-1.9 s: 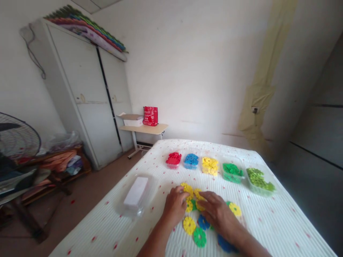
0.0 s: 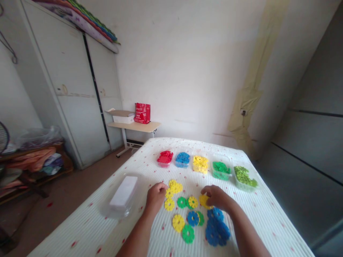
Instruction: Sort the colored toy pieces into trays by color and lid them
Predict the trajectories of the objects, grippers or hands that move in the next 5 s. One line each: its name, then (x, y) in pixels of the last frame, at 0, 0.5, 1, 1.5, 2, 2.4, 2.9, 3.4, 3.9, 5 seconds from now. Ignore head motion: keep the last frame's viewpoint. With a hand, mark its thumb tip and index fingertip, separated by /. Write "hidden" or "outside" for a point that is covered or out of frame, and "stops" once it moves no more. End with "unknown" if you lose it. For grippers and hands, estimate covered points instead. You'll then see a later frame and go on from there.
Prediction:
yellow gear disc: (205, 201) (205, 201) (203, 160) hidden hidden hidden hidden hidden hidden hidden
yellow gear disc: (193, 202) (193, 202) (193, 202) (193, 202) (191, 201) (203, 191) hidden hidden hidden hidden
yellow gear disc: (222, 205) (222, 205) (222, 205) (222, 205) (222, 205) (222, 205) (223, 206) (215, 197) (202, 205) hidden
left hand: (163, 190)/(168, 190) (163, 190)/(168, 191) (162, 191)/(168, 190) (163, 191)/(168, 190) (163, 191)/(168, 190) (163, 191)/(168, 191) (163, 190)/(168, 190) (163, 191)/(168, 191) (163, 191)/(168, 191) (186, 207)/(190, 205)
right hand: (211, 204)/(201, 195) (210, 205)/(204, 197) (207, 164)/(206, 163) (205, 189)/(203, 191) (196, 205)/(193, 201) (207, 193)/(206, 192) (228, 208)/(222, 201) (220, 200)/(219, 197) (207, 210)/(201, 204) (224, 189)/(222, 190)

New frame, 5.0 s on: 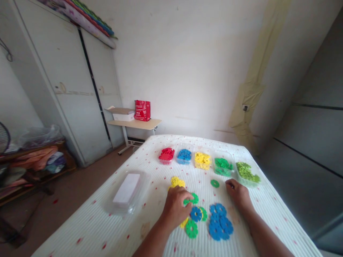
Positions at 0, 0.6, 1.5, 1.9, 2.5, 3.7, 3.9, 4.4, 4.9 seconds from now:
blue gear disc: (196, 214) (193, 206) (213, 226) (211, 220) hidden hidden hidden hidden hidden
bunch of blue gear discs: (220, 222) (220, 222) (220, 222) (220, 222) (226, 224) (216, 209) (191, 180) (185, 154) hidden
left hand: (189, 204)/(192, 201) (193, 211)/(196, 202) (213, 235)/(216, 226) (209, 225)/(214, 220) (223, 225)/(229, 221) (211, 211)/(213, 206) (193, 178)/(192, 177) (177, 160)/(179, 157) (159, 187)/(163, 185)

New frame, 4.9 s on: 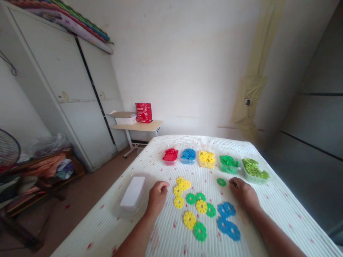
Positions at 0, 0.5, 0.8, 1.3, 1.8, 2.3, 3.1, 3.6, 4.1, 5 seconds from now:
bunch of yellow gear discs: (185, 184) (185, 184) (182, 184) (182, 184) (181, 184) (203, 158) (204, 178) (206, 156) hidden hidden
left hand: (164, 188)/(168, 186) (164, 188)/(168, 184) (164, 188)/(168, 184) (163, 187)/(169, 184) (164, 187)/(169, 184) (165, 187)/(169, 185) (165, 187)/(169, 185) (165, 187)/(169, 185) (169, 190)/(174, 188) (189, 201)/(194, 194)
right hand: (230, 183)/(229, 186) (192, 181)/(188, 178) (185, 188)/(179, 178) (184, 189)/(180, 181) (184, 187)/(179, 182) (204, 162)/(203, 159) (204, 180)/(201, 175) (211, 154)/(210, 147) (233, 187)/(231, 189) (234, 187)/(233, 189)

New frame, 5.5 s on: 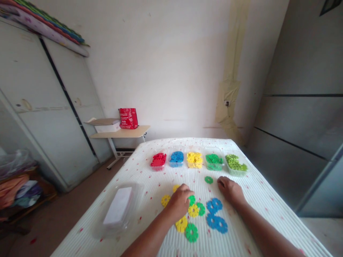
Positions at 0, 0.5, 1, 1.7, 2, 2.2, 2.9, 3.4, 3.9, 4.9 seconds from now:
green gear disc: (208, 180) (208, 180) (208, 180) (208, 180) (208, 180) (208, 180) (208, 181) (201, 206) (200, 209) (204, 188)
green gear disc: (185, 202) (188, 202) (201, 164) hidden hidden hidden hidden hidden hidden hidden
green gear disc: (191, 199) (190, 203) (203, 164) hidden hidden hidden hidden hidden hidden hidden
green gear disc: (200, 209) (200, 209) (200, 209) (200, 209) (200, 209) (200, 209) (200, 209) (200, 209) (201, 212) (204, 189)
left hand: (188, 199)/(196, 197) (184, 200)/(191, 198) (203, 164)/(201, 163) (170, 192)/(174, 191) (160, 199)/(164, 197) stops
right hand: (221, 183)/(219, 185) (221, 182)/(219, 185) (221, 183)/(219, 185) (221, 183)/(219, 186) (220, 183)/(219, 185) (216, 179)/(214, 179) (211, 182)/(208, 179) (209, 209)/(198, 203) (209, 212)/(198, 206) (208, 190)/(207, 188)

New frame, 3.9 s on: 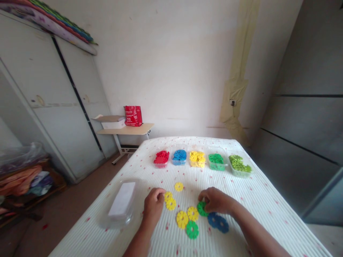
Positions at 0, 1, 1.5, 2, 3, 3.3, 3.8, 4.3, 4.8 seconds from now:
green gear disc: (202, 207) (206, 187) (215, 161) hidden hidden hidden hidden hidden hidden
green gear disc: (202, 210) (206, 188) (215, 161) hidden hidden hidden hidden hidden hidden
pair of blue gear discs: (216, 205) (216, 205) (216, 205) (216, 205) (205, 188) (187, 157) hidden hidden hidden
yellow gear disc: (179, 187) (179, 187) (179, 187) (179, 187) (179, 187) (179, 187) (179, 187) (179, 187) (169, 195)
left hand: (161, 194)/(165, 193) (161, 195)/(165, 194) (161, 195)/(165, 194) (162, 195)/(165, 194) (161, 195)/(166, 194) (161, 196)/(165, 194) (160, 195)/(165, 193) (154, 193)/(159, 189) (154, 193)/(158, 189)
right hand: (210, 210)/(200, 204) (210, 189)/(209, 187) (219, 165)/(216, 160) (221, 193)/(216, 192) (209, 191)/(210, 189) (189, 160)/(189, 159) (184, 182)/(181, 180) (180, 189)/(177, 186) (170, 202)/(167, 193)

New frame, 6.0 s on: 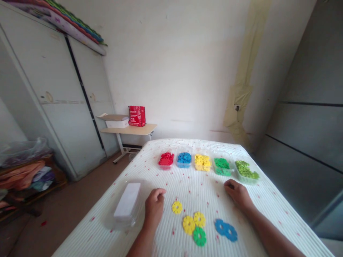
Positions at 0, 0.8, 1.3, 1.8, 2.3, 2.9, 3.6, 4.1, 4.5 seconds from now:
yellow gear disc: (177, 208) (177, 208) (177, 208) (177, 208) (177, 208) (177, 208) (177, 208) (185, 205) (202, 159)
blue gear disc: (221, 227) (221, 227) (219, 225) (185, 160) hidden hidden hidden hidden hidden
yellow gear disc: (199, 219) (199, 219) (199, 219) (199, 219) (199, 219) (203, 201) (182, 199) (185, 203) (202, 159)
left hand: (161, 195)/(165, 193) (218, 231)/(217, 219) (218, 230)/(218, 219) (184, 165)/(184, 159) (167, 187)/(170, 186) stops
right hand: (226, 186)/(225, 188) (228, 191)/(225, 192) (228, 191)/(225, 193) (228, 191)/(225, 193) (205, 216)/(198, 210) (205, 203)/(204, 201) (184, 202)/(177, 195) (183, 203)/(182, 196) (199, 161)/(199, 158)

